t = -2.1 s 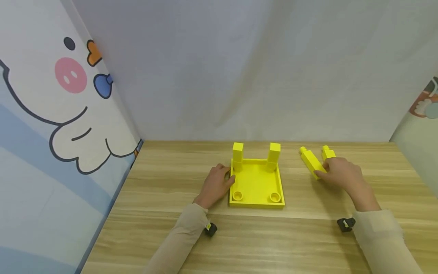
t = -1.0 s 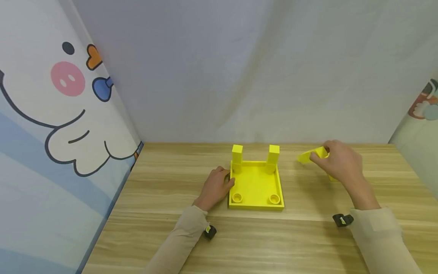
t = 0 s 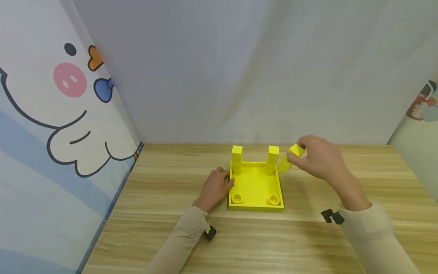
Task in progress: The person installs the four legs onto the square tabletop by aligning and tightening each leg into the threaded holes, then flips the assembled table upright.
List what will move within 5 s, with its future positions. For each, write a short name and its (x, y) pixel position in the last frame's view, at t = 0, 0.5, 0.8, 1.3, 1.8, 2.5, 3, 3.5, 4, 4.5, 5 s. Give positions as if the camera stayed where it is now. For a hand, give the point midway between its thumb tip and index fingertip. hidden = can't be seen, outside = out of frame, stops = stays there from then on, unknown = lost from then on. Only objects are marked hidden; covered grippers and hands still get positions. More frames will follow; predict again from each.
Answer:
yellow square table leg: (289, 159) (273, 162) (261, 168) (246, 178) (241, 185) stops
right hand: (286, 152) (269, 158) (256, 162) (242, 170) (237, 177) (233, 181) (231, 181) (234, 178) (249, 168) (265, 169) (272, 172)

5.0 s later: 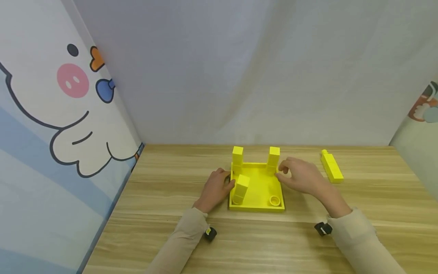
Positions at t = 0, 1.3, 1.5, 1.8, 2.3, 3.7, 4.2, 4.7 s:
left hand: (230, 175) (230, 174) (230, 174) (229, 171) (232, 167) (242, 176) stops

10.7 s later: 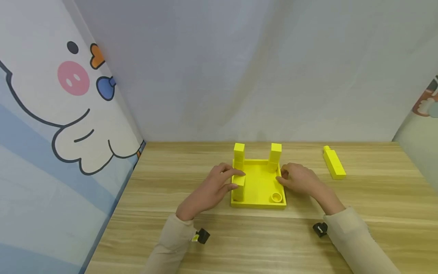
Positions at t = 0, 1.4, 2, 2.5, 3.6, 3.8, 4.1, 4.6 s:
left hand: (237, 178) (229, 173) stops
right hand: (274, 176) (275, 177) (279, 170) (307, 161) (329, 168) (330, 172) (330, 172) (327, 163)

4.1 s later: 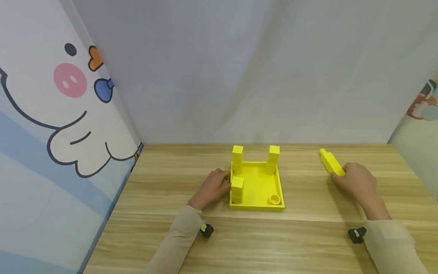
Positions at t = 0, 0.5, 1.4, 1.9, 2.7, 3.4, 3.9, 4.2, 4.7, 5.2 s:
yellow square table leg: (332, 164) (327, 161) (310, 161) (297, 163) (283, 174) (281, 183) (281, 187) stops
right hand: (328, 174) (325, 165) (305, 159) (292, 162) (279, 169) (276, 177) stops

